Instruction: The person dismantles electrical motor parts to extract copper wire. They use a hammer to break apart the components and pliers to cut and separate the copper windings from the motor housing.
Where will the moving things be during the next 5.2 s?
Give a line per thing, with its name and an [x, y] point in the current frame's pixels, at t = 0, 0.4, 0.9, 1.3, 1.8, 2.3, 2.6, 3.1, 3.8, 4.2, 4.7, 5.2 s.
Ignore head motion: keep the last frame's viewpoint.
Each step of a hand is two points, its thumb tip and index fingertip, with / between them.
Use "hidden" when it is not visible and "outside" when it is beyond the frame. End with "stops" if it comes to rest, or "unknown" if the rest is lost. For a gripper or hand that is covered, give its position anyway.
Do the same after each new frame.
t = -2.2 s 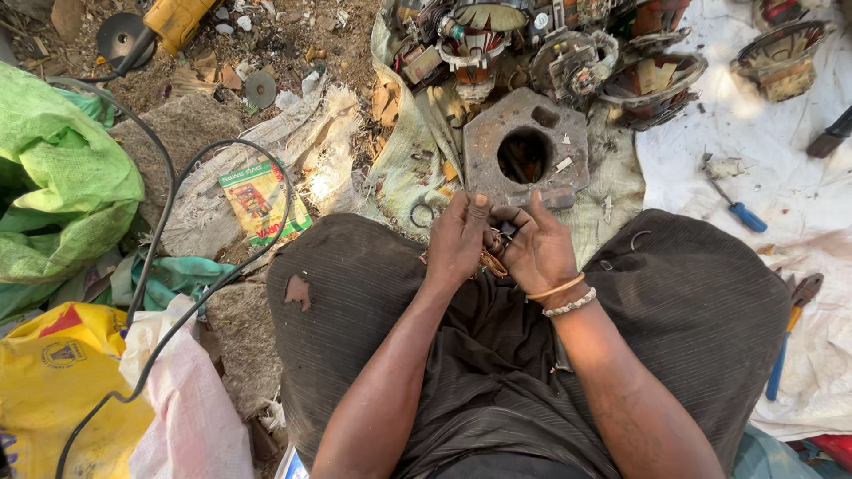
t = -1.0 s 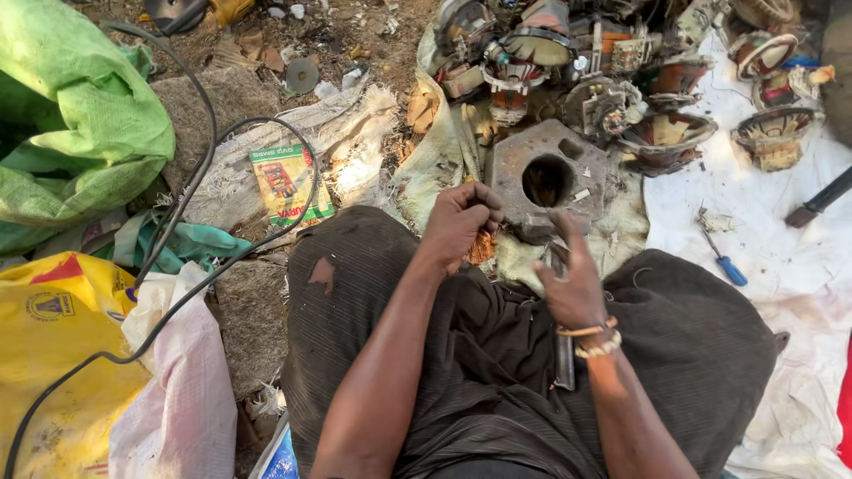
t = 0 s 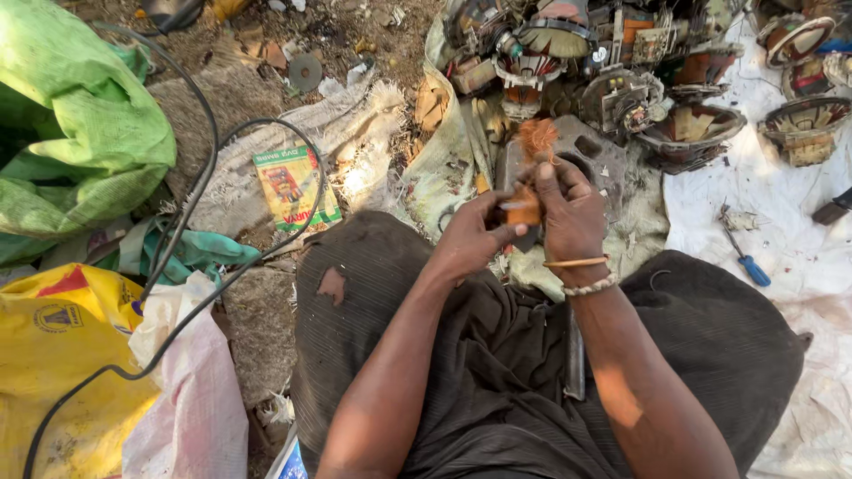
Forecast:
copper winding on a ferrite core: [523, 206] [514, 189] [525, 200] [536, 189] [555, 188] [641, 167] [548, 196] [534, 190] [517, 194] [531, 190] stops
small tuft of copper wire: [537, 137] [427, 166] [468, 156] [466, 181] [483, 165] [524, 151] [526, 138] [465, 178] [441, 183] stops
left hand: [526, 227]/[516, 195] [509, 190]/[506, 180] [490, 175]/[483, 189] [520, 225]/[515, 217] [535, 220]/[524, 213] [512, 226]/[508, 232] [514, 198]/[497, 150] [522, 205]/[515, 196] [493, 214]/[495, 184] [504, 210]/[507, 190] [507, 204]/[514, 188] [503, 205]/[505, 191]
right hand: [546, 165]/[537, 157] [520, 205]/[516, 195] [533, 217]/[528, 210] [544, 191]/[545, 186] [560, 191]/[568, 180] [648, 171]/[645, 173] [553, 199]/[559, 186] [548, 196]/[554, 179] [568, 260]/[573, 256] [581, 250]/[595, 242] [619, 162]/[632, 148] [580, 268]/[606, 257]

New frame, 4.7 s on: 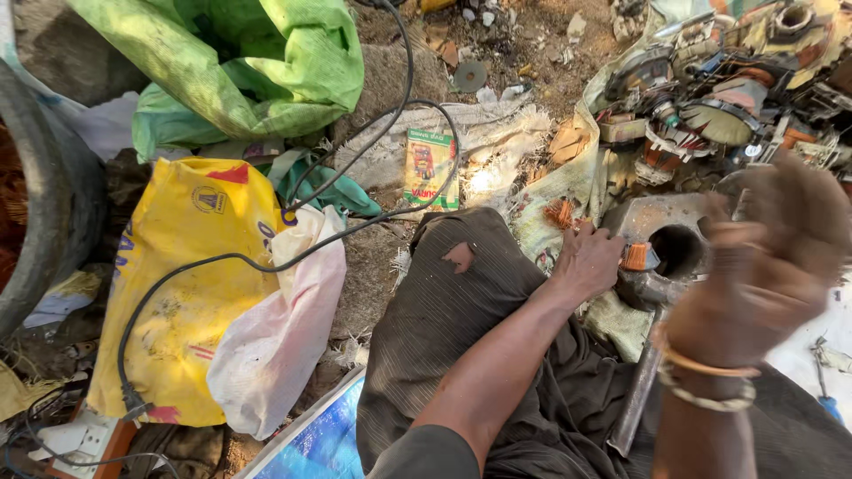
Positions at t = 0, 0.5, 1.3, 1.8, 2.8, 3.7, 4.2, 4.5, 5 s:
metal-handled hammer: [644, 373] [644, 373] [677, 313] [665, 307] [694, 346] [652, 309] [689, 344] [648, 320] [674, 363]
copper winding on a ferrite core: [639, 255] [637, 252] [623, 253] [619, 253] [636, 263] [604, 264] [616, 259] [610, 261] [623, 258]
left hand: [607, 256]/[617, 244] [603, 256]/[610, 244] [580, 243]/[591, 240] [584, 238]/[587, 249] [607, 272]/[626, 238] [575, 253]/[593, 224] [585, 250]/[609, 239] [586, 251]/[607, 240] [591, 271]/[617, 238]
right hand: [785, 249]/[801, 242] [660, 344]/[687, 344] [658, 322]/[698, 295] [651, 320]/[684, 294] [683, 352]/[702, 329] [635, 322]/[662, 291] [676, 360]/[709, 331] [638, 329]/[669, 301] [673, 362]/[681, 337]

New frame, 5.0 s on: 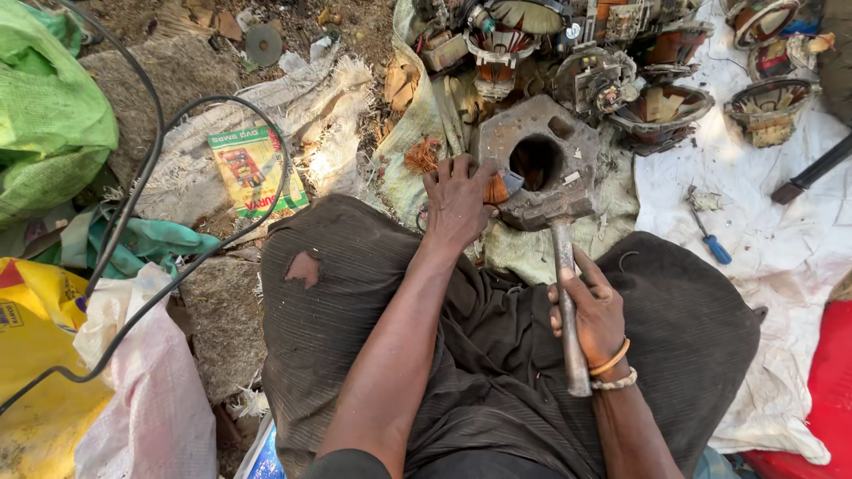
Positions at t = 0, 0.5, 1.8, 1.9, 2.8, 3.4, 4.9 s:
metal-handled hammer: [566, 273] [532, 238] [580, 270] [577, 275] [588, 318] stops
copper winding on a ferrite core: [501, 186] [491, 192] [501, 191] [501, 198] [501, 204] [524, 198] [550, 229]
left hand: [477, 209]/[490, 169] [476, 200]/[489, 167] [493, 211]/[494, 178] [497, 210]/[492, 186] [509, 195]/[496, 181] [521, 188]/[511, 175] [543, 213]/[540, 200]
right hand: [565, 273]/[570, 244] [526, 260]/[543, 220] [572, 290]/[582, 265] [572, 266]/[593, 236] [611, 193]/[621, 176] [523, 203]/[543, 174] [544, 234]/[555, 212]

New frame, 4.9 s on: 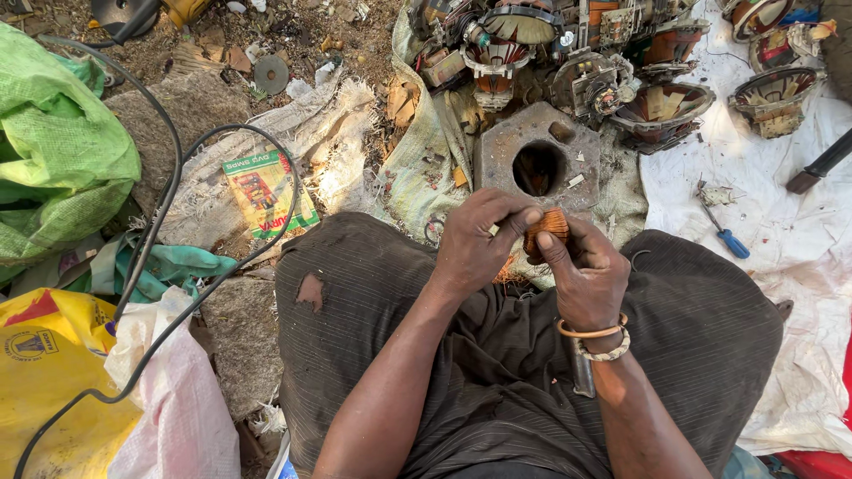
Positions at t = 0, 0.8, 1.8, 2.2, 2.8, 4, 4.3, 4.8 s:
copper winding on a ferrite core: [547, 232] [533, 241] [541, 231] [540, 239] [544, 256] [534, 245] [537, 236] [538, 233]
dark ferrite fragment: hidden hidden hidden hidden hidden [474, 190] outside hidden
left hand: [538, 217]/[535, 203] [517, 197]/[514, 202] [526, 207]/[522, 207] [529, 211]/[520, 182] [543, 228]/[542, 213] [467, 197]/[465, 183] outside [520, 220]/[524, 202]
right hand: [542, 237]/[552, 215] [535, 250]/[543, 232] [563, 234]/[562, 215] [555, 236]/[566, 218] [554, 254]/[563, 240] [561, 238]/[558, 230] [548, 235]/[550, 218] [540, 247]/[550, 211]

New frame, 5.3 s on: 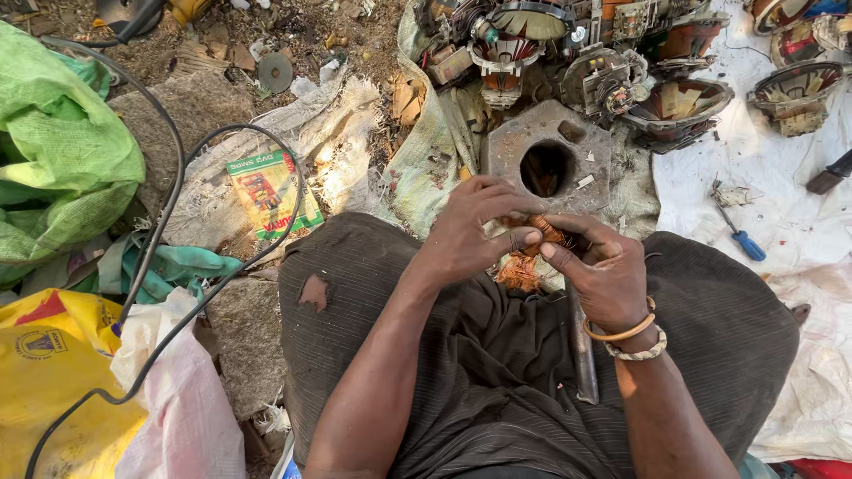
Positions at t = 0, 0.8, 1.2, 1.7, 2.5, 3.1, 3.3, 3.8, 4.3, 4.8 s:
copper winding on a ferrite core: [546, 236] [536, 222] [540, 237] [522, 223] [531, 215] [511, 207] [525, 187] [517, 199] [555, 193] [558, 189]
small tuft of copper wire: [516, 273] [516, 273] [516, 273] [516, 273] [484, 271] [515, 283] stops
dark ferrite fragment: hidden hidden hidden hidden hidden [521, 246] [530, 231] [522, 239] [533, 229] [492, 179]
left hand: [539, 244]/[539, 213] [519, 207]/[512, 193] [536, 234]/[543, 212] [67, 158]/[37, 141] [508, 190]/[512, 181] [523, 207]/[514, 153] [507, 185]/[492, 154] [520, 204]/[517, 193] [537, 235]/[529, 223] [486, 177]/[490, 174]
right hand: [545, 253]/[550, 221] [559, 228]/[571, 209] [559, 221]/[550, 209] [560, 219]/[552, 208] [541, 229]/[549, 209] [530, 251]/[529, 228] [543, 233]/[549, 208] [541, 242]/[538, 218] [543, 225]/[562, 183] [556, 220]/[561, 207]

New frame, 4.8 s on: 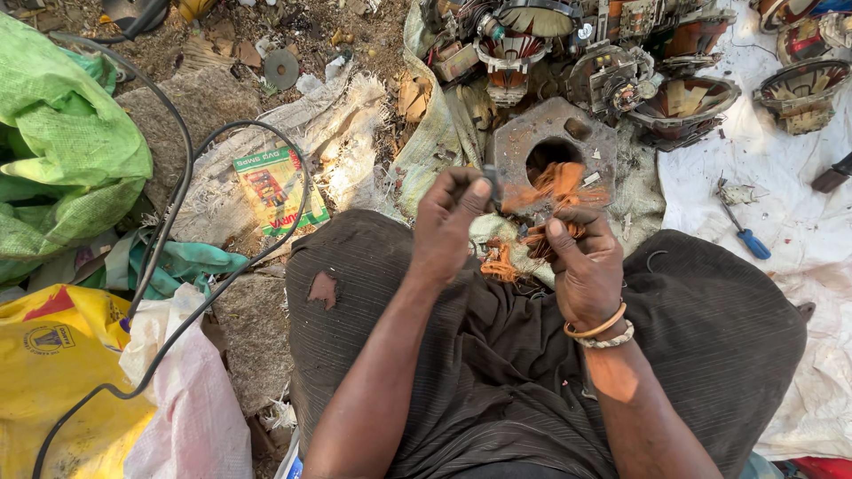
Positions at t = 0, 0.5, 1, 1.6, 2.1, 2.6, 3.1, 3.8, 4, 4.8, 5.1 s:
copper winding on a ferrite core: [556, 197] [554, 207] [550, 202] [576, 211] [559, 214] [542, 256] [572, 273] hidden hidden hidden hidden
dark ferrite fragment: [490, 186] outside hidden hidden hidden hidden hidden hidden hidden hidden hidden
left hand: [484, 185]/[488, 182] outside [510, 250]/[502, 236] outside [522, 298]/[504, 236] [511, 203]/[509, 206] [519, 222]/[519, 207] [534, 277]/[511, 290] [319, 302]/[319, 326] [412, 121]/[388, 97] [385, 99]/[374, 87]
right hand: [554, 227]/[559, 215] [566, 234]/[568, 221] [533, 249]/[539, 229] [566, 243]/[567, 225] [599, 238]/[591, 198] [573, 275]/[549, 240] [641, 245]/[564, 225] [568, 271]/[484, 294] [542, 319]/[467, 305] [534, 193]/[536, 179] [502, 93]/[507, 51]

